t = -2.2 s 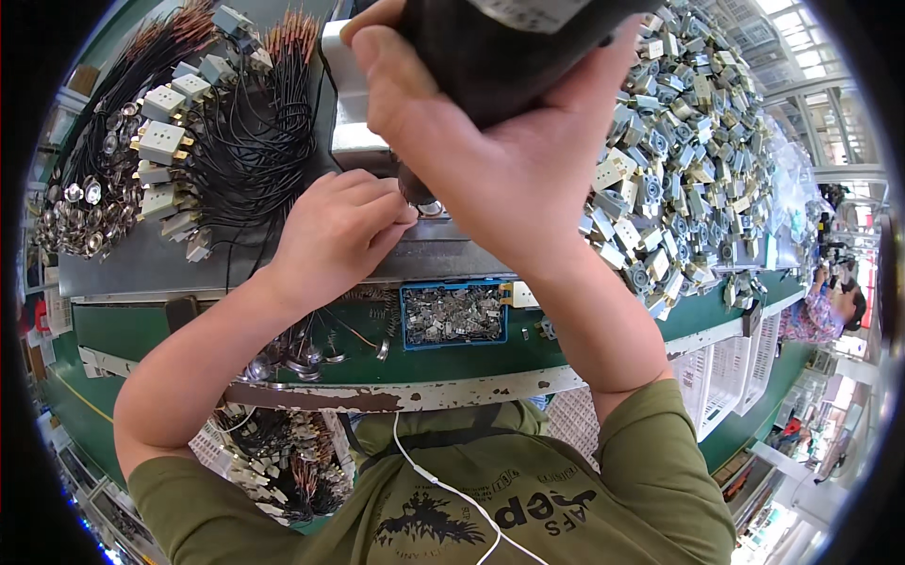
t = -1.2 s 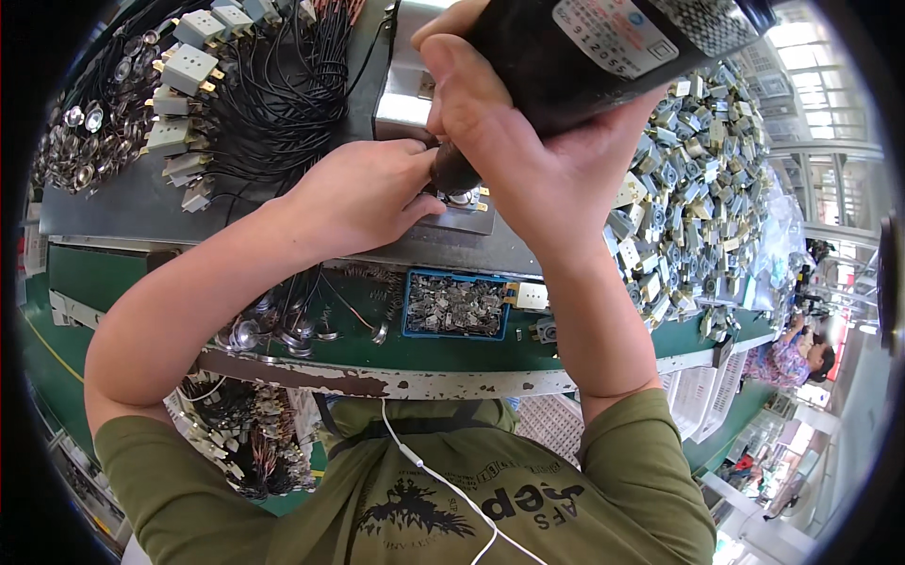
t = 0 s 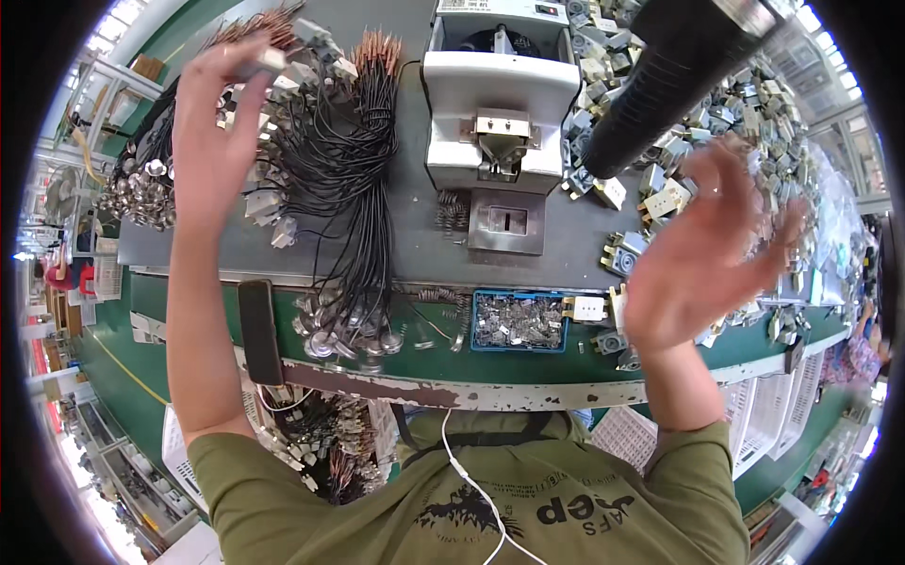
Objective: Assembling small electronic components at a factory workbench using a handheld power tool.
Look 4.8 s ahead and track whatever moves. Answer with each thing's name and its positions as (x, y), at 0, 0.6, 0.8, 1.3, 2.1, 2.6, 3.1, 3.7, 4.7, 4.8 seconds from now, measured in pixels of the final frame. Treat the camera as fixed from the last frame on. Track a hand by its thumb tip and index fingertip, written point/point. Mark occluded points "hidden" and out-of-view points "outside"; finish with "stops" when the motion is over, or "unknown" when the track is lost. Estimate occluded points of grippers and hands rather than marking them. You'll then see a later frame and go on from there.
bundle of black wires with metal caps: (365, 198) (359, 227) (336, 205) (301, 219) (319, 214) (325, 218) (383, 238) stops
single black wire with metal cap: hidden hidden hidden (344, 267) (387, 249) (396, 260) (458, 260) hidden (436, 259) (436, 259)
left hand: (303, 97)/(307, 67) (386, 176)/(382, 135) (351, 152)/(329, 126) (289, 146)/(269, 133) (304, 168)/(285, 147) (313, 174)/(291, 151) (381, 203)/(384, 168) (428, 277)/(428, 260) (461, 339)/(467, 332) (482, 325)/(486, 320)
right hand: (634, 197)/(738, 138) (387, 269)/(407, 229) (363, 269)/(377, 236) (330, 258)/(344, 251) (377, 249)/(379, 247) (374, 325)/(393, 233) (497, 310)/(469, 260) (471, 371)/(457, 327) (560, 335)/(542, 318) (593, 293)/(583, 276)

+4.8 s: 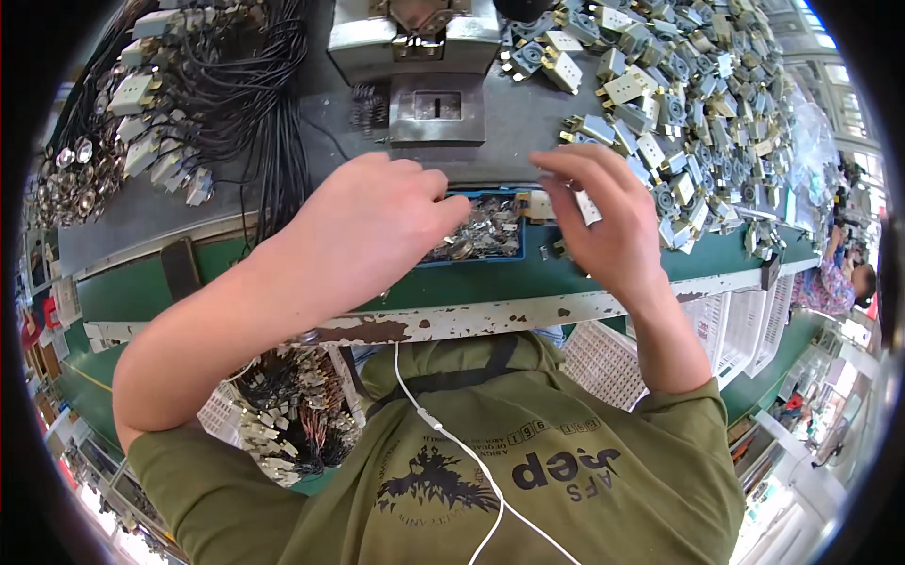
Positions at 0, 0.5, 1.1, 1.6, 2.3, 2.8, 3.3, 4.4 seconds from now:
grey thermostat housing with brass tabs: (542, 206) (542, 204) (610, 99) (510, 109) (450, 107) (435, 104) stops
small coil spring: hidden hidden hidden hidden hidden (428, 157) (487, 210) (438, 102)
left hand: (421, 237)/(426, 229) (445, 230)/(450, 216) (383, 139)/(390, 116) (371, 143)/(375, 124) (425, 229)/(427, 197) (429, 187)/(428, 144) (467, 217)/(462, 193) (408, 238)/(428, 226)
right hand: (554, 185)/(540, 163) (555, 219)/(545, 181) (614, 141)/(598, 17) (539, 108)/(503, 54) (451, 130)/(448, 91) (465, 158)/(454, 119) (498, 227)/(502, 201) (460, 114)/(455, 101)

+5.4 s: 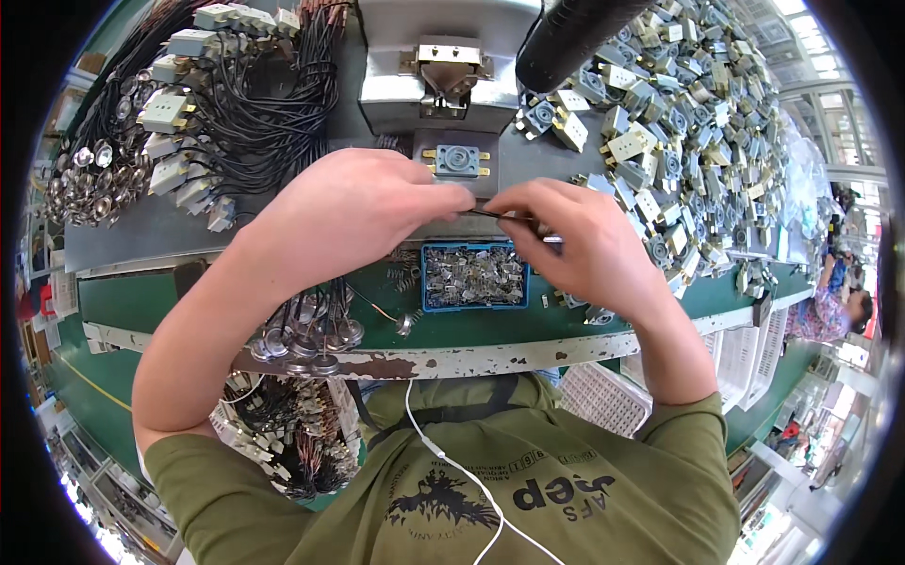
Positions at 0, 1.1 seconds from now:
single black wire with metal cap: (488, 213) (457, 213)
left hand: (424, 215)/(453, 200) (417, 222)/(417, 200)
right hand: (512, 227)/(498, 203) (487, 226)/(467, 191)

